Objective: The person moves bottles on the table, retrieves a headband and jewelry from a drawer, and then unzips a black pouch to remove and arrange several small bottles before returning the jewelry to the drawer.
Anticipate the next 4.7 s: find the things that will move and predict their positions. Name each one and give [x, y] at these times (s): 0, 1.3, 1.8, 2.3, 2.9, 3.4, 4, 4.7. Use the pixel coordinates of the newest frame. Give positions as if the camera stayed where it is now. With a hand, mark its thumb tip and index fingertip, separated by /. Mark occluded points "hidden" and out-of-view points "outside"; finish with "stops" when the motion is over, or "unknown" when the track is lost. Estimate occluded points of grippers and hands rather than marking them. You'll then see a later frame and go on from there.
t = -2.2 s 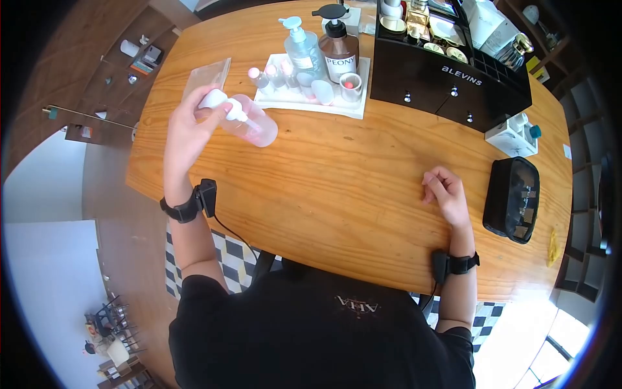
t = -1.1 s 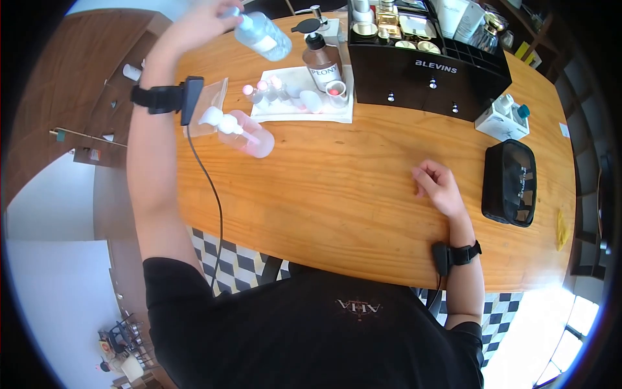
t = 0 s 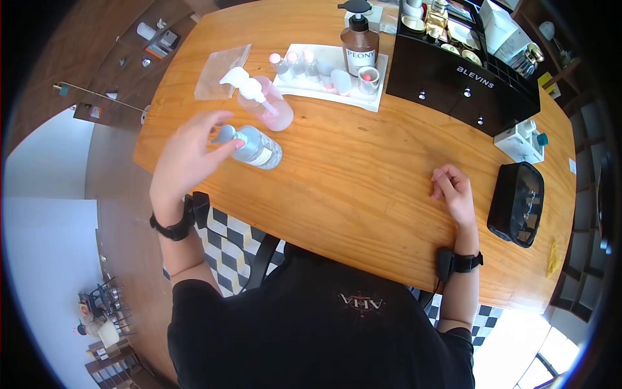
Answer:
brown pump bottle: [360, 47] hidden [236, 186] [243, 189] [233, 171] [217, 155] [221, 125] [232, 124]

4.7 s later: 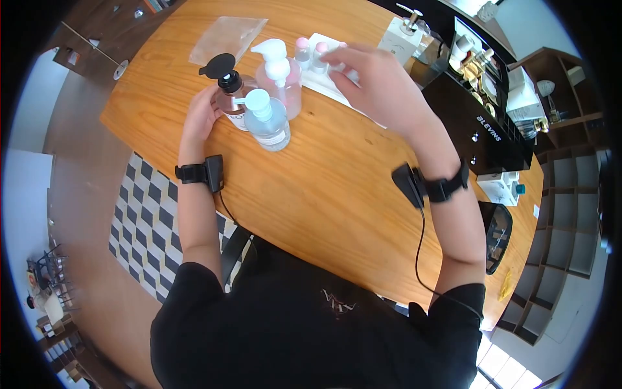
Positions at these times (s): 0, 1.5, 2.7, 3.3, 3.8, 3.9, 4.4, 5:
pair of small pink-capped bottles: [312, 55] [341, 93] [307, 123] stops
small pink spray bottle: [337, 62] [337, 62] [337, 64] [314, 97] stops
pastel squeeze tube: [350, 77] [350, 77] [350, 77] [350, 77] [350, 77] [350, 77] [345, 80] [332, 109]
left hand: [215, 82]/[229, 84] [230, 87]/[237, 89] [229, 85]/[237, 90] [232, 88]/[238, 88] stops
right hand: [340, 74]/[329, 61] [346, 78]/[348, 71] [340, 62]/[340, 44] [322, 90]/[315, 81] [353, 66]/[353, 52] [354, 74]/[352, 60] [349, 79]/[351, 70] [334, 113]/[333, 101]

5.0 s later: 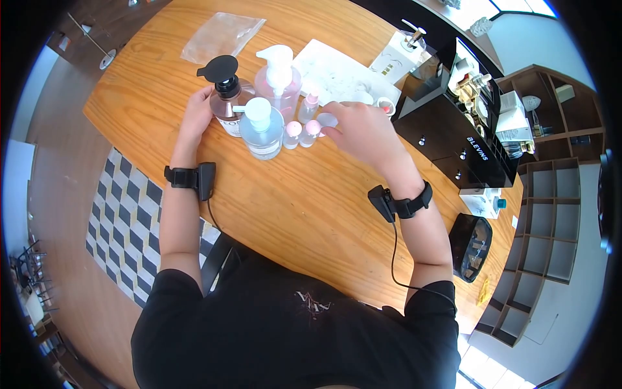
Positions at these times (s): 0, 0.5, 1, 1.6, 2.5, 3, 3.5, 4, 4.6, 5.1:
pastel squeeze tube: [363, 98] [355, 106] [301, 163] [293, 159] stops
small cup with red item inside: [384, 108] [384, 108] [384, 108] [384, 108] [373, 124] [335, 158] [329, 158] [320, 153] stops
left hand: [225, 92]/[231, 90] [225, 91]/[230, 91] [226, 90]/[230, 93] [225, 90]/[230, 93] [224, 91]/[230, 91] [224, 91]/[229, 91] [224, 93]/[224, 91] [220, 95]/[221, 88] [155, 100]/[165, 99] [432, 229]/[421, 236]
right hand: [330, 126]/[330, 113] [363, 108]/[362, 98] [310, 169]/[307, 156] [366, 118]/[370, 96] [368, 131]/[371, 117] [327, 169]/[333, 143] [330, 179]/[338, 153] [351, 184]/[356, 163] [422, 241]/[416, 228] [471, 251]/[466, 246]

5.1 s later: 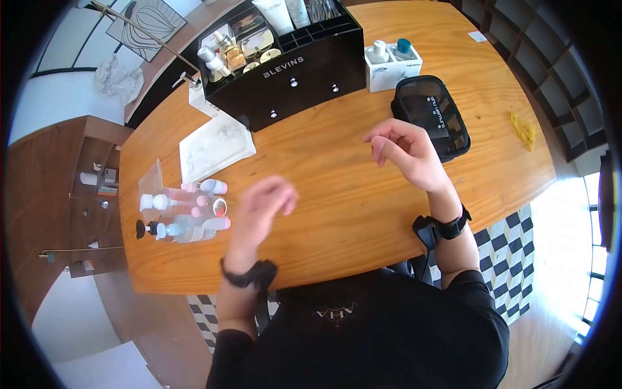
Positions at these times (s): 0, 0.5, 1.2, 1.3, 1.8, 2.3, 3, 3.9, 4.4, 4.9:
small black drawer: [273, 113] [273, 113] [272, 115] [273, 118] [275, 141] [282, 138] [282, 138] [281, 136] [275, 116] [274, 113]
red fabric bow: hidden hidden hidden [256, 115] [256, 115] [288, 123] [280, 185] [291, 203] stops
left hand: [282, 186]/[289, 197] [319, 138]/[327, 146] [271, 120]/[279, 117] [274, 128]/[282, 125] [295, 189]/[290, 173] [291, 145]/[280, 121] [285, 201]/[279, 170] [310, 189]/[301, 167] [289, 136]/[273, 113] [292, 126]/[273, 108]
right hand: [373, 141]/[367, 142] [350, 149]/[347, 149] [345, 149]/[340, 150] [345, 151]/[340, 151] [346, 154]/[341, 155] [345, 156]/[341, 156] [345, 157]/[340, 157] [345, 157]/[341, 157] stops

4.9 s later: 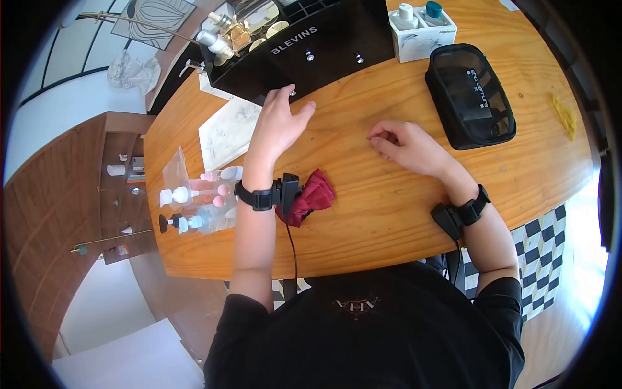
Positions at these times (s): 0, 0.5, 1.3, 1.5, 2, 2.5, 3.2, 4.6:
small black drawer: [359, 57] [357, 56] [374, 81] [377, 87] [392, 96] [392, 96] [392, 96] [362, 95]
red headband: hidden hidden [379, 82] [379, 82] [383, 81] [388, 77] [391, 63] [305, 150]
left hand: [312, 105]/[290, 86] [373, 85]/[356, 63] [405, 139]/[391, 114] [406, 147]/[393, 124] [393, 96]/[370, 55] [397, 100]/[381, 50] [407, 95]/[394, 20] [320, 233]/[322, 209]
right hand: [376, 143]/[375, 141] [376, 143]/[374, 141] [381, 210]/[381, 209] [381, 212]/[382, 210] [381, 205]/[384, 207] [377, 205]/[381, 205] [375, 204]/[378, 203] [389, 144]/[389, 133]

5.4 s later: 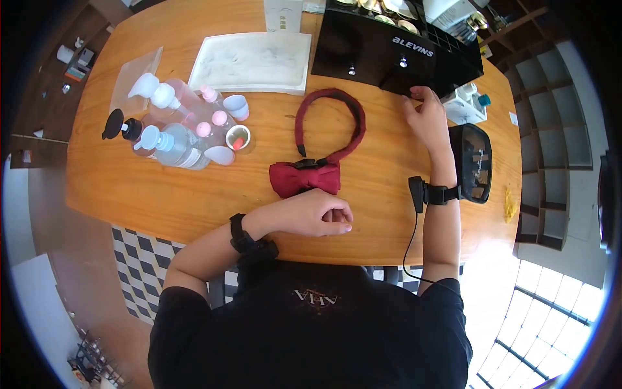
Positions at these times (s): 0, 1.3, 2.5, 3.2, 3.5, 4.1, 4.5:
wide black jewelry drawer: [402, 63] [392, 63] [381, 83] stops
jeweled floral hair clip: hidden [365, 47] [365, 94] [380, 89] [401, 163] [356, 175] [350, 167]
right hand: [405, 98]/[414, 91] [416, 80]/[403, 73] [377, 103]/[369, 83] [378, 99]/[374, 75] [406, 176]/[397, 137] [360, 182]/[353, 165] [369, 132]/[363, 116]

